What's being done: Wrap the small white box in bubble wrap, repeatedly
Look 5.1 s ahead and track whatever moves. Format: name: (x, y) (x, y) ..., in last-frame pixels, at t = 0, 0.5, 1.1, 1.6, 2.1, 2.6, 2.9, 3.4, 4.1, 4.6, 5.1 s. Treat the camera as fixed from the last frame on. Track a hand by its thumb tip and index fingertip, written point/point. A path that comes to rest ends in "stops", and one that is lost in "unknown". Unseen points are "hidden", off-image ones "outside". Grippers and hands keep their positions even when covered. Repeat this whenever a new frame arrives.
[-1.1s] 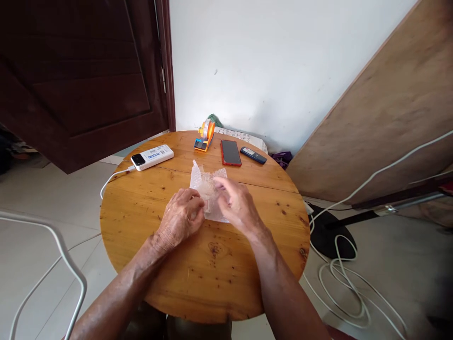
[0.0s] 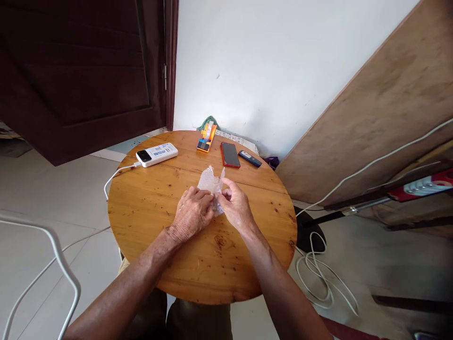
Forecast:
sheet of bubble wrap: (212, 189) (209, 184) (211, 189) (210, 190) (210, 186) (210, 186) (211, 185) (210, 192) (208, 213) (210, 210) (211, 210)
left hand: (209, 205)/(214, 202) (207, 201)/(205, 193) (204, 204)/(210, 191) (207, 204)/(211, 184) (207, 205)/(217, 196) (207, 206)/(217, 195) (206, 205)/(215, 194) (204, 203)/(202, 188) (203, 213)/(208, 202) (210, 208)/(208, 201) (216, 206)/(209, 203)
right hand: (217, 194)/(217, 180) (213, 208)/(207, 184) (226, 188)/(212, 182) (220, 178)/(213, 183) (220, 177)/(220, 171) (209, 175)/(214, 176) (213, 173)/(218, 174) (218, 186)/(220, 188) (217, 217)/(211, 219) (219, 209)/(214, 210) (215, 198)/(217, 201)

